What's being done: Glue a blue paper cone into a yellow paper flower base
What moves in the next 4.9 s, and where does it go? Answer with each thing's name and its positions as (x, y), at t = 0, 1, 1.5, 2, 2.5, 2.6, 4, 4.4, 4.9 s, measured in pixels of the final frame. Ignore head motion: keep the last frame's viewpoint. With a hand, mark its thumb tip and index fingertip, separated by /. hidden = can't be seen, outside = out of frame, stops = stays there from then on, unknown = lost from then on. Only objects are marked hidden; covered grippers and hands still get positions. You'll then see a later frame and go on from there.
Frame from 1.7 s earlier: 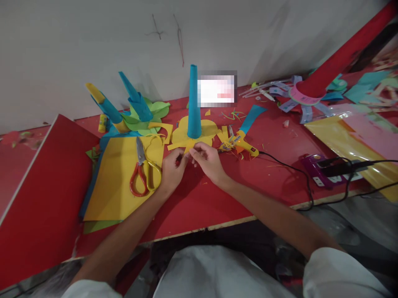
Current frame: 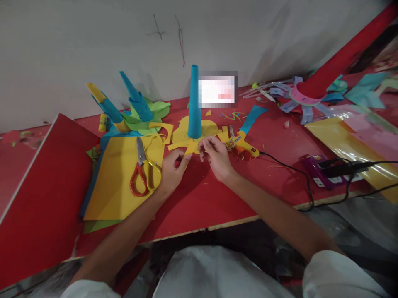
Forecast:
right hand: (204, 138)/(202, 147) (200, 141)/(201, 153) (191, 149)/(189, 149) (199, 142)/(199, 146) (191, 149)/(192, 154) (193, 147)/(192, 155) (195, 145)/(197, 150) (202, 141)/(211, 160) (194, 146)/(202, 155)

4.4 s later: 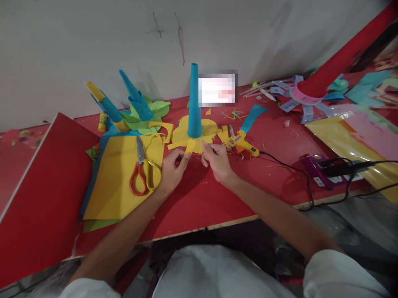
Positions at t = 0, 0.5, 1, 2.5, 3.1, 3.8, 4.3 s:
yellow paper strip: (191, 147) (197, 148) (199, 149) stops
right hand: (202, 140)/(211, 159) (194, 145)/(202, 155) (201, 139)/(203, 145) (191, 147)/(195, 155) (204, 135)/(202, 145) (205, 135)/(202, 144) (207, 134)/(204, 140)

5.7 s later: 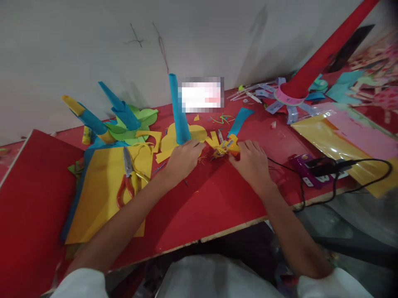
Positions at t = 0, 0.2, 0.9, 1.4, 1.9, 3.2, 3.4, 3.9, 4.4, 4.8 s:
yellow paper strip: (210, 142) (211, 150) (210, 160) (193, 172) (187, 172) (189, 168) (190, 168) (193, 166) (196, 166) (190, 170)
yellow hot glue gun: (229, 147) (238, 144) (246, 137) (231, 146) (231, 146) (229, 147) (224, 151) (223, 152) (224, 152) (238, 144)
left hand: (194, 151)/(202, 151) (205, 143)/(210, 142) (203, 159)/(202, 160) (190, 167)/(191, 159) (187, 160)/(203, 160) (181, 166)/(178, 179) (180, 166)/(178, 176) (179, 168)/(180, 166) (183, 166)/(187, 160) (175, 167)/(184, 161)
right hand: (232, 154)/(234, 149) (241, 152)/(243, 145) (244, 145)/(250, 146) (229, 154)/(237, 152) (230, 152)/(237, 151) (223, 154)/(234, 153) (225, 157)/(228, 155) (230, 159)/(228, 157) (228, 159)/(227, 156) (234, 151)/(243, 147)

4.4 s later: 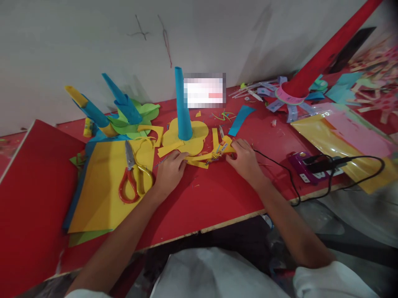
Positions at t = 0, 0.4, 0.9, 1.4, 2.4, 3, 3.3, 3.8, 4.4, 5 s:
yellow paper strip: (197, 160) (192, 163) (188, 167) (186, 161) (184, 154) (181, 146) (182, 147) (177, 143) (181, 149) (185, 148)
yellow hot glue gun: (225, 147) (239, 140) (239, 142) stops
left hand: (184, 160)/(188, 155) (177, 160)/(185, 155) (177, 156)/(183, 154) (173, 156)/(182, 152) (180, 152)/(179, 153) (168, 147)/(167, 147) (170, 147)/(168, 148) (164, 145)/(162, 145) (173, 149)/(170, 150) (173, 150)/(171, 151)
right hand: (228, 154)/(227, 152) (235, 147)/(243, 143) (215, 136)/(210, 139) unknown

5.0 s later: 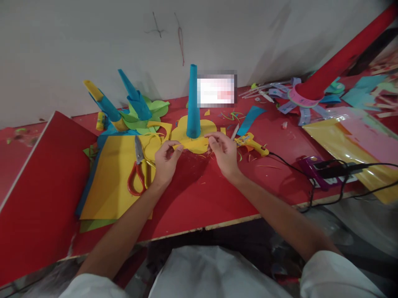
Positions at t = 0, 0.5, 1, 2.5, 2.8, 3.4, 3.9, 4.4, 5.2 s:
yellow paper strip: (195, 145) (199, 149) (199, 146) (198, 148) (197, 148) (206, 143) (201, 148) (201, 147) (184, 147)
left hand: (183, 145)/(181, 147) (190, 150)/(185, 151) (178, 143)/(180, 149) (194, 154)/(190, 162) (194, 152)/(189, 160) (193, 150)/(187, 162) (195, 154)/(190, 163) (196, 154)/(188, 163) (177, 146)/(169, 156)
right hand: (209, 136)/(207, 142) (196, 147)/(195, 152) (203, 139)/(206, 147) (199, 142)/(203, 156) (221, 128)/(218, 141) (210, 132)/(206, 146) (201, 141)/(199, 151) (207, 137)/(209, 151) (237, 120)/(231, 130)

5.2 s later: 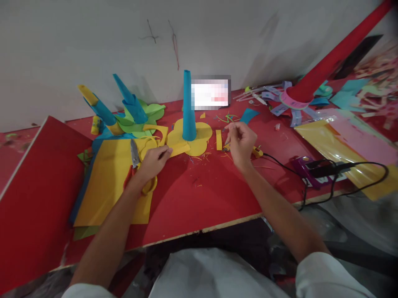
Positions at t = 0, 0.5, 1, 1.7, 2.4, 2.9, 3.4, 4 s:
yellow paper strip: (219, 140) (219, 140) (214, 140) (210, 139) (198, 136) (183, 145) (189, 150) (191, 157)
left hand: (173, 149)/(165, 159) (161, 143)/(161, 144) (161, 143)/(161, 146) (161, 143)/(161, 148) (183, 160)/(183, 159) (187, 154)/(185, 149) (183, 155)/(181, 162) (186, 156)/(189, 161)
right hand: (230, 123)/(225, 132) (213, 141)/(216, 138) (211, 142)/(212, 144) (207, 151)/(206, 147) (205, 144)/(198, 142) (194, 162)/(176, 146) (197, 150)/(194, 137) (205, 149)/(202, 146)

